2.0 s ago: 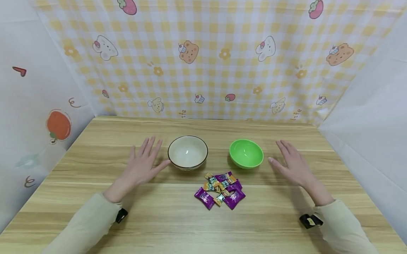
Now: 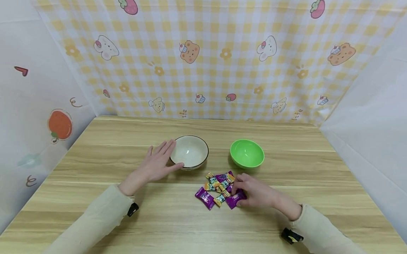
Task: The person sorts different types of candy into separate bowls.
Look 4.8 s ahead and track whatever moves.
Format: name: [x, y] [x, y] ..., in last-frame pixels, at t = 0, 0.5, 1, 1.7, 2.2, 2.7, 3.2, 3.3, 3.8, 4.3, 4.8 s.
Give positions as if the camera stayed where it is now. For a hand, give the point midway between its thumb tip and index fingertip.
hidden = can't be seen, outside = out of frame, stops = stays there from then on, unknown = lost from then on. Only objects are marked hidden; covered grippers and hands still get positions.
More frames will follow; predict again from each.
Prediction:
purple wrapped candy: [236, 200] [236, 198] [235, 194] [225, 178] [217, 171] [211, 163] [207, 157] [206, 156] [201, 149] [189, 155] [189, 155]
right hand: [233, 202] [235, 202] [234, 194] [224, 179] [215, 172] [209, 163] [204, 156] [204, 155] [199, 148] [202, 150] [210, 165]

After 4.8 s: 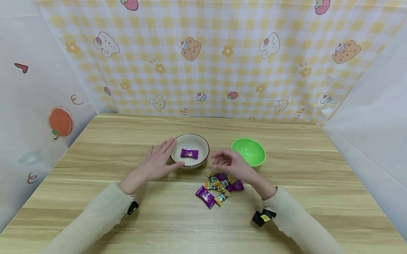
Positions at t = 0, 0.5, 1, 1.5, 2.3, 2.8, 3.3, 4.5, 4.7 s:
purple wrapped candy: [235, 186] [235, 186] [233, 187] [233, 186] [233, 186] [235, 188] [236, 182] [219, 161] [215, 158]
right hand: [211, 164] [221, 180] [232, 188] [230, 189] [231, 190] [233, 189] [235, 181] [216, 157] [213, 154]

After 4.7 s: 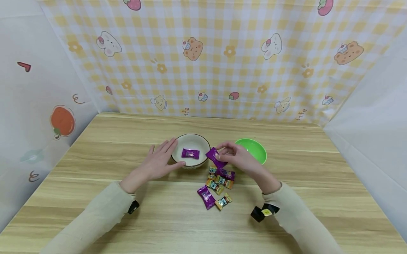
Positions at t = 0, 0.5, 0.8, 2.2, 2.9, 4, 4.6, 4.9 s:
purple wrapped candy: [216, 158] [208, 149] [205, 146] [195, 159] stops
right hand: [214, 154] [206, 145] [203, 143] [198, 150] [210, 179] [218, 172] [219, 175] [218, 176]

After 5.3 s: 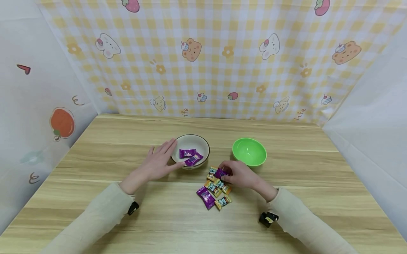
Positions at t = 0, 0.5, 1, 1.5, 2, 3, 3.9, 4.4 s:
purple wrapped candy: [222, 174] [222, 171] [224, 171] [220, 166] [212, 161] [199, 145] [185, 158] [185, 158]
right hand: [218, 176] [218, 172] [218, 167] [215, 162] [206, 157] [194, 140] [191, 140] [197, 158]

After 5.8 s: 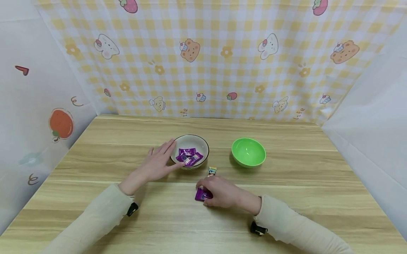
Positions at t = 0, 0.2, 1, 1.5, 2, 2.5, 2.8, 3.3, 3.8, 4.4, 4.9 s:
purple wrapped candy: [203, 195] [204, 195] [206, 190] [212, 180] [213, 170] [209, 161] [206, 154] [200, 145] [196, 140] [194, 153] [194, 153]
right hand: [198, 196] [198, 198] [201, 194] [206, 181] [207, 171] [202, 161] [199, 152] [193, 144] [189, 139] [192, 137] [207, 137]

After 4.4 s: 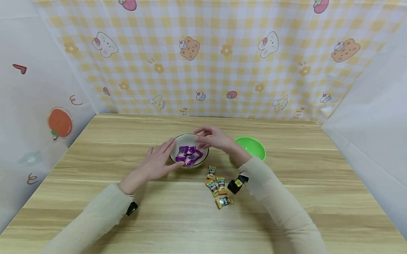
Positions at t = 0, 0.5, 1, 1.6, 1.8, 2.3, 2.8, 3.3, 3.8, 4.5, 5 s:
right hand: [192, 136] [207, 136] [226, 147] [244, 151] [247, 151] stops

